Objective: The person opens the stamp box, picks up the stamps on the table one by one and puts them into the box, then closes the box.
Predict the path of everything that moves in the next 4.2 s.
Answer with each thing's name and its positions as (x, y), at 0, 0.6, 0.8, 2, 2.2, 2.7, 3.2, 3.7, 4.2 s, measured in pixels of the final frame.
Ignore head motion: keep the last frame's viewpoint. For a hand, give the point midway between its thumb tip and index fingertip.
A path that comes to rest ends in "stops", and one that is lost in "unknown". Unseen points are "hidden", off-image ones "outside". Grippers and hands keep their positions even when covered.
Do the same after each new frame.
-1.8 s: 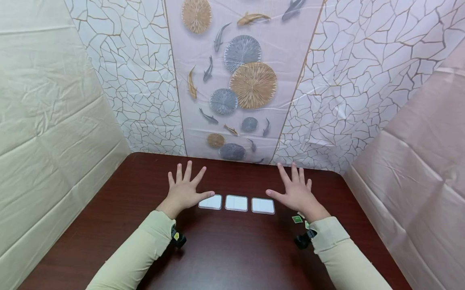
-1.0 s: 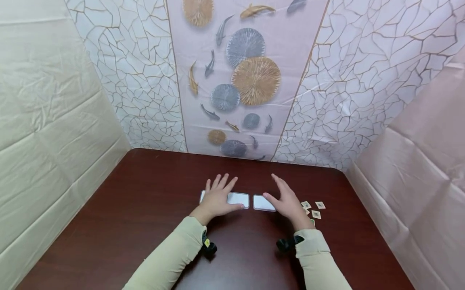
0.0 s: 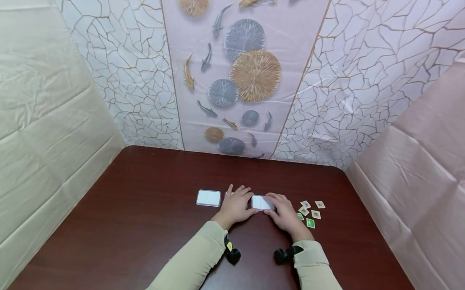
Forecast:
clear plastic lid: (263, 201) (263, 202) (263, 201) (264, 202) (265, 201) (272, 188) (266, 183) stops
white stamp box base: (263, 202) (263, 202) (263, 202) (265, 202) (265, 202) (264, 202) (272, 199) stops
right hand: (268, 202) (268, 201) (268, 201) (273, 201) (275, 200) (280, 188) (273, 183) (271, 181) (273, 178)

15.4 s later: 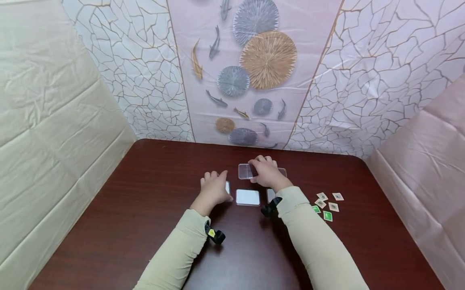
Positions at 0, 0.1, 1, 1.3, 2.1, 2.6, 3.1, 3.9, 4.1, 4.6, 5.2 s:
clear plastic lid: (223, 188) (223, 188) (220, 188) (221, 189) (222, 191) (223, 188) (224, 186) (222, 188) (222, 190) (221, 181) (220, 169)
left hand: (235, 184) (231, 184) (225, 187) (224, 190) (224, 192) (225, 190) (222, 188) unknown
right hand: (253, 171) (253, 171) (235, 177) (227, 188) (227, 191) (228, 189) (230, 186) (229, 187) (229, 188) (229, 181) (231, 170)

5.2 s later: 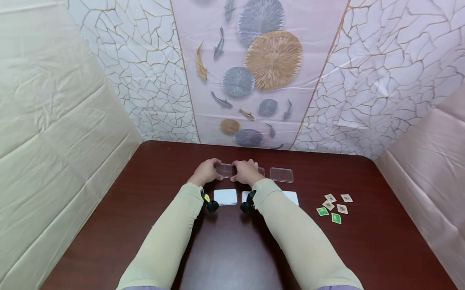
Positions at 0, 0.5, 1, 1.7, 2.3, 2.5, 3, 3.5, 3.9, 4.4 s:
beige postage stamp: (347, 198) (347, 198) (347, 198) (347, 198) (347, 198) (348, 197) (346, 194) (308, 190) (289, 194) (282, 195)
left hand: (227, 169) (227, 169) (233, 192) (233, 190) (279, 196) stops
right hand: (236, 171) (237, 168) (290, 166) (357, 192) (352, 193) (352, 194) (351, 189) (314, 187) (292, 189) (284, 190)

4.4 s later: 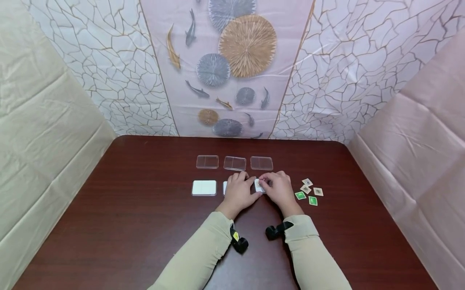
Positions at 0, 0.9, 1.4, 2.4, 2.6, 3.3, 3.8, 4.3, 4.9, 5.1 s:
beige postage stamp: (307, 183) hidden hidden (307, 179) (306, 177) (278, 181) (272, 184) stops
left hand: (262, 184) (263, 185) (263, 185) (263, 185) (263, 184) (263, 185) (263, 185) (261, 183) (247, 185) (242, 185)
right hand: (264, 179) (290, 172) (312, 179) (313, 174) (311, 171) (283, 176) (276, 182) (280, 180) (308, 181) (311, 183)

